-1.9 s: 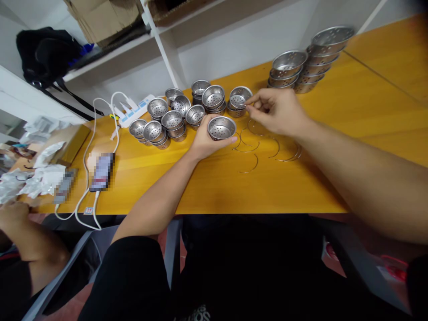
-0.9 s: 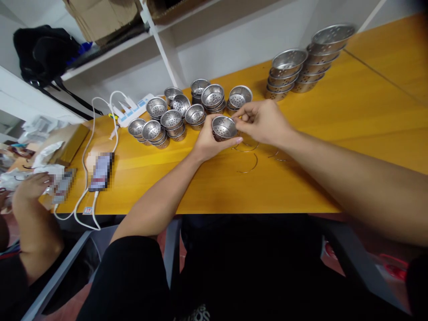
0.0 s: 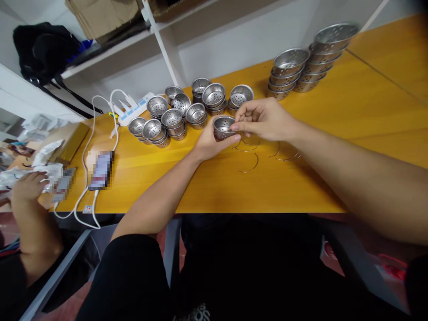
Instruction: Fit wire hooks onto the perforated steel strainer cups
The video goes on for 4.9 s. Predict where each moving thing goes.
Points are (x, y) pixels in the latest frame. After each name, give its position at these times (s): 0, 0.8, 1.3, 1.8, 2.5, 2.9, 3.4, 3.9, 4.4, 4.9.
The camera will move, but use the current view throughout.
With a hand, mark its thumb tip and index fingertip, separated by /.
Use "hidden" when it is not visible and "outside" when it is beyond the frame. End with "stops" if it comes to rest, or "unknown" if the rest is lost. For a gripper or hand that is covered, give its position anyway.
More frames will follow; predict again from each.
perforated steel strainer cup: (225, 128) (224, 127) (222, 125) (222, 124) (235, 90) (199, 97) (191, 108) stops
left hand: (240, 140)/(228, 119) (239, 139)/(228, 118) (236, 134)/(224, 114) (236, 134)/(224, 114) (240, 135)/(228, 136) (244, 148)/(232, 149) stops
right hand: (226, 134)/(236, 127) (226, 131)/(232, 128) (234, 131)/(230, 128) (231, 136)/(222, 131) (240, 102)/(238, 100) (208, 107)/(204, 105) (193, 117)/(197, 115) (254, 71)/(252, 58) (278, 86)/(281, 80) (277, 88)/(281, 87)

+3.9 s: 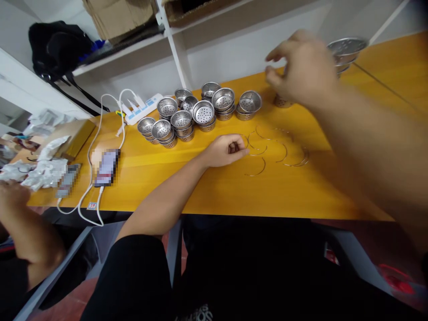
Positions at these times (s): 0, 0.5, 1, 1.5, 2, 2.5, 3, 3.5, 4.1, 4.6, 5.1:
perforated steel strainer cup: (298, 69) (294, 69) (295, 71) (293, 73) (268, 78) (231, 123) (232, 128) (232, 129) (232, 126) (234, 129) (236, 131)
curved wire hook: (284, 131) (284, 131) (284, 131) (284, 131) (284, 131) (284, 131) (278, 132) (275, 130) (259, 121) (247, 122) (244, 123)
left hand: (252, 155)/(239, 152) (252, 153)/(238, 152) (253, 153)/(238, 151) (254, 152)/(238, 151) (244, 139)/(236, 117) (239, 136)/(228, 114) (239, 138)/(231, 117) (243, 141)/(231, 116) (241, 138)/(231, 114) (243, 143)/(230, 118) (247, 145)/(232, 119)
right hand: (264, 76)/(262, 64) (286, 93)/(289, 87) (285, 94)/(290, 93) (284, 94)/(289, 93) (268, 90)/(270, 91) (269, 118)/(263, 118) (284, 132)/(288, 137) (279, 134)/(288, 130) (264, 117)/(261, 119) (238, 123)/(242, 126) (238, 124)/(239, 128)

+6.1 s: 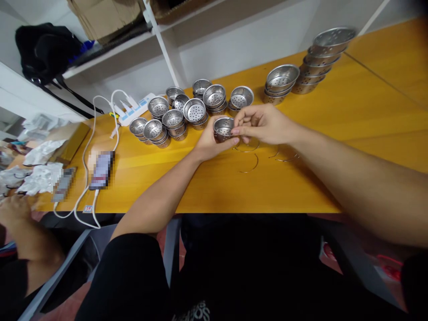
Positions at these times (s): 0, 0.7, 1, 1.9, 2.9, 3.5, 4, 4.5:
perforated steel strainer cup: (224, 129) (225, 129) (224, 127) (224, 127) (230, 114) (222, 120) (221, 121) (218, 120)
left hand: (236, 142)/(227, 118) (234, 140)/(226, 118) (234, 138)/(224, 116) (234, 138)/(223, 115) (231, 129)/(218, 118) (243, 145)/(225, 149) (242, 142)/(224, 147) (241, 140)/(223, 146)
right hand: (227, 138)/(235, 131) (225, 139)/(236, 133) (226, 134)/(229, 131) (235, 134)/(226, 133) (231, 129)/(237, 124) (227, 130)/(227, 129) (227, 129)/(223, 127) (269, 92)/(267, 81)

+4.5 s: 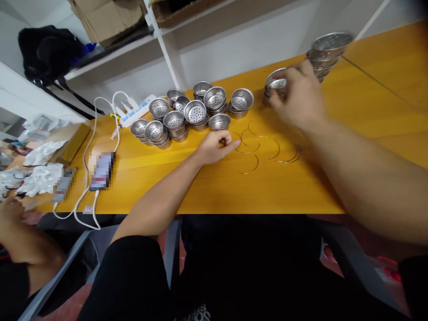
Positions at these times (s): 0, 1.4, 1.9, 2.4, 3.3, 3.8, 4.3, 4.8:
perforated steel strainer cup: hidden (220, 129) (229, 132) (227, 130) (238, 139) (236, 135) (235, 135) (233, 133)
perforated steel strainer cup: (278, 82) (229, 118) (266, 83) (263, 110) (276, 107) stops
bunch of curved wire hooks: (292, 158) (292, 158) (292, 158) (292, 158) (271, 155) (251, 152) (249, 149) (262, 147)
left hand: (241, 142)/(224, 147) (238, 134)/(227, 120) (242, 136)/(231, 130) (241, 140)/(226, 120) (245, 155)/(240, 133) (243, 147)/(236, 130) (243, 146)/(236, 131) (240, 147)/(233, 126)
right hand: (269, 94)/(267, 83) (230, 132)/(236, 136) (272, 78)/(279, 95) (268, 113)/(273, 112) (272, 156)/(274, 147) (260, 148)/(256, 149) (260, 152)/(262, 152) (263, 145)/(266, 141)

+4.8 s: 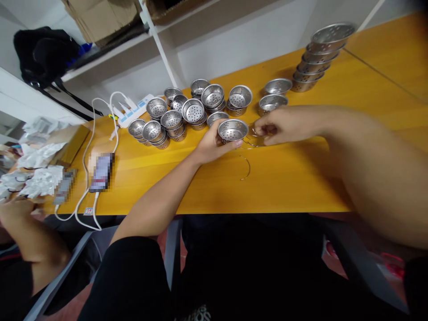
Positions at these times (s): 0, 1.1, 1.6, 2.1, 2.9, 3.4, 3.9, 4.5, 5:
curved wire hook: (253, 134) (247, 123) (246, 121) (247, 121) (236, 120) (235, 123) (234, 128) (232, 127) (231, 126)
left hand: (240, 145)/(233, 124) (241, 146)/(230, 120) (241, 147)/(227, 118) (242, 146)/(228, 119) (242, 142)/(227, 117) (247, 140)/(229, 122) (243, 145)/(229, 121) (241, 140)/(229, 119) (242, 140)/(228, 119)
right hand: (263, 143)/(266, 138) (236, 111)/(239, 111) (236, 108)/(236, 106) (236, 109)/(238, 105) (229, 125)/(238, 123) (231, 129)/(232, 125) (230, 137)/(238, 128) (226, 136)/(238, 127) (226, 134)/(234, 125)

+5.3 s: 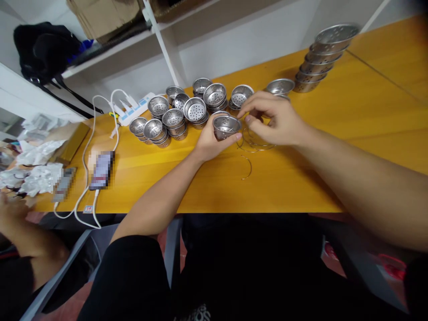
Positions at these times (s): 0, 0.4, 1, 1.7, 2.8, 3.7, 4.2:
perforated steel strainer cup: (227, 128) (226, 126) (226, 127) (247, 82) (217, 106) stops
perforated steel strainer cup: (279, 101) (279, 101) (279, 101) hidden hidden (271, 106) (228, 124)
left hand: (243, 137)/(227, 115) (240, 136)/(227, 115) (239, 139)/(229, 116) (247, 142)/(230, 144) (241, 144)/(236, 140) (234, 138)/(230, 129) (237, 137)/(226, 110)
right hand: (235, 126)/(238, 122) (236, 134)/(236, 129) (235, 144)/(222, 135) (248, 100)/(247, 96) (250, 103)/(244, 97) (269, 114)/(276, 113) (237, 132)/(234, 134)

